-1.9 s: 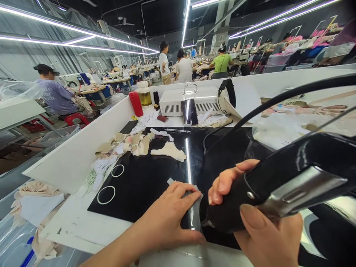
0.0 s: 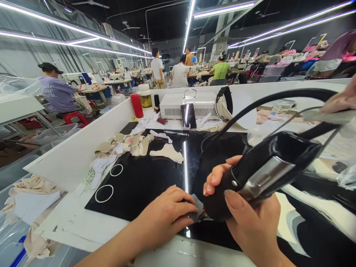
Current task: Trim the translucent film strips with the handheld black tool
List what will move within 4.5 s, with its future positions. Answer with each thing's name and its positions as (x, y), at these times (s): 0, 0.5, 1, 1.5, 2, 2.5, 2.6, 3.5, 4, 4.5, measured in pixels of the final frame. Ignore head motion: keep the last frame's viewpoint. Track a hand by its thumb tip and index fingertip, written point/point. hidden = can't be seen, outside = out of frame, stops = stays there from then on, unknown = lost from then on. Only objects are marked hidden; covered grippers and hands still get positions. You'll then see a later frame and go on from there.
black handheld corded tool: (261, 174) (267, 171) (264, 178) (262, 188) (307, 164) (293, 167) (293, 168) (308, 163) (313, 163) (291, 166)
translucent film piece: (195, 208) (198, 208) (194, 209) (192, 212) (205, 206) (208, 207) stops
left hand: (194, 222)/(201, 215) (192, 227)/(202, 215) (194, 242)/(204, 218) (195, 248)/(205, 219) (207, 241)/(213, 210) (211, 236)/(217, 204) (211, 235)/(216, 204) (218, 230)/(222, 200) (220, 231)/(224, 201) (220, 230)/(229, 203)
right hand: (225, 186)/(228, 168) (227, 179)/(234, 163) (225, 185)/(230, 170) (218, 199)/(222, 176) (257, 167)/(269, 155) (246, 170)/(258, 159) (244, 170)/(255, 160) (259, 166)/(269, 156) (259, 167)/(267, 155) (244, 170)/(256, 159)

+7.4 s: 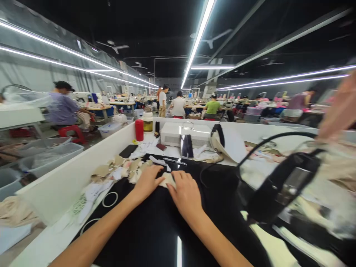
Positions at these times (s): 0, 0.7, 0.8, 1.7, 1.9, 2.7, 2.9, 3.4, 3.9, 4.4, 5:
translucent film piece: hidden (273, 257) (270, 254) (309, 234) (337, 264) outside outside (200, 263) (198, 265) outside (200, 249)
left hand: (165, 175)/(164, 169) (221, 251)/(226, 251) outside outside outside (242, 260)/(228, 257) (225, 250)/(212, 248) (198, 238)/(186, 239) (197, 237)/(185, 237) (207, 256)/(198, 257) (188, 253)/(199, 254)
right hand: (169, 184)/(170, 176) outside outside (327, 234)/(309, 232) outside unknown

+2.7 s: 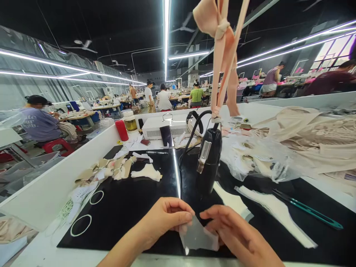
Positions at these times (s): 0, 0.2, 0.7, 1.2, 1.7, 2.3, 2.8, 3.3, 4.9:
translucent film piece: (197, 235) (188, 233) (172, 228) (170, 230) (171, 240) (177, 220) (178, 220) (178, 219) (174, 217)
translucent film piece: (275, 208) (275, 208) (275, 208) (275, 208) (275, 208) (275, 208) (255, 195) (251, 193) (303, 211)
left hand: (197, 216)/(194, 218) (186, 213)/(182, 215) (169, 210)/(163, 214) (169, 210)/(162, 213) (170, 220)/(168, 224) (168, 225)/(177, 224) (164, 225)/(171, 216) (164, 225)/(171, 217) (285, 239)/(289, 225)

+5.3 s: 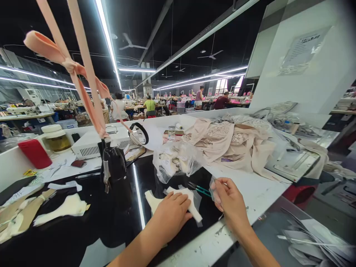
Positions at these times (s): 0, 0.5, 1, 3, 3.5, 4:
translucent film piece: (215, 191) (174, 252) outside outside outside (81, 266)
left hand: (190, 216)/(193, 205) (177, 231)/(178, 230) outside outside outside (95, 266)/(95, 265)
right hand: (212, 178)/(214, 185) (174, 220)/(178, 226) unknown

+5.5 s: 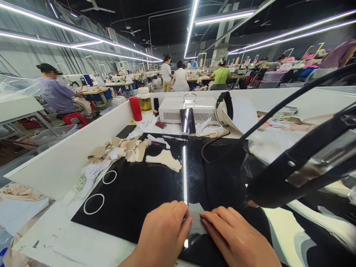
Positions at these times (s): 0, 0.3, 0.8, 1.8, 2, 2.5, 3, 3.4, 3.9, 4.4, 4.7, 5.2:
black handheld corded tool: (305, 163) (305, 163) (305, 163) (314, 162) (286, 158) (255, 168) (252, 168) (249, 169) (253, 168) (247, 167) (240, 168) (328, 179)
translucent film piece: (195, 220) (198, 216) (197, 209) (213, 233) stops
translucent film piece: (195, 220) (197, 216) (196, 209) (214, 233) (213, 232) (215, 233) (214, 233) (215, 234) (214, 233) (215, 234) (214, 234) (213, 231)
left hand: (184, 216)/(185, 222) (194, 218)/(196, 222) (207, 233)/(202, 223) (224, 266)/(206, 232) outside/(204, 231) (223, 261)/(204, 230) (220, 260)/(202, 231) (224, 264)/(205, 232) (222, 261)/(205, 230) (223, 266)/(205, 230) (222, 266)/(205, 231) (218, 257)/(211, 233)
right hand: (210, 221)/(202, 219) (210, 220)/(203, 221) (211, 221)/(202, 219) (275, 168)/(279, 142) (248, 168)/(256, 144) (225, 177)/(232, 157) (221, 172)/(229, 155) (221, 175)/(227, 157) (222, 176)/(230, 157) (219, 174)/(225, 156) (212, 171)/(220, 156) (269, 196)/(276, 170)

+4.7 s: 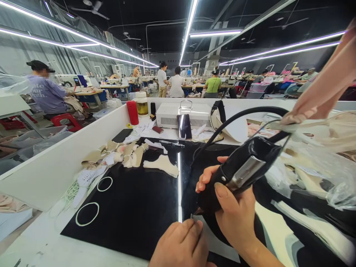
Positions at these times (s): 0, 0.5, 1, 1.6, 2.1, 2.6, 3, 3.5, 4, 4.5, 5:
black handheld corded tool: (239, 175) (307, 183) (326, 214) (340, 225) (327, 210) (257, 188) (257, 193) (254, 196) (254, 194) (251, 193) (242, 195)
translucent film piece: (214, 241) (212, 238) (212, 238) (212, 239) (210, 239) (189, 236) (190, 236) (187, 236) (188, 236) (186, 237) (180, 242)
translucent film piece: (214, 241) (212, 238) (212, 238) (212, 239) (210, 239) (189, 236) (190, 236) (187, 236) (188, 236) (186, 237) (180, 242)
left hand: outside/(204, 239) (218, 265)/(209, 240) (216, 265)/(207, 239) (214, 264)/(207, 240) (200, 254)/(200, 232) (176, 254)/(180, 242) (171, 254)/(176, 248) (172, 255)/(177, 243) (170, 263)/(174, 250) (173, 243)/(175, 237) (171, 246)/(174, 241)
right hand: (212, 177)/(219, 163) (267, 201)/(271, 177) (293, 226)/(287, 194) (303, 234)/(295, 201) (294, 225)/(284, 190) (218, 206)/(221, 181) (218, 210)/(221, 184) (214, 212)/(217, 186) (216, 214)/(219, 187) (213, 211)/(217, 187) (203, 215)/(208, 194)

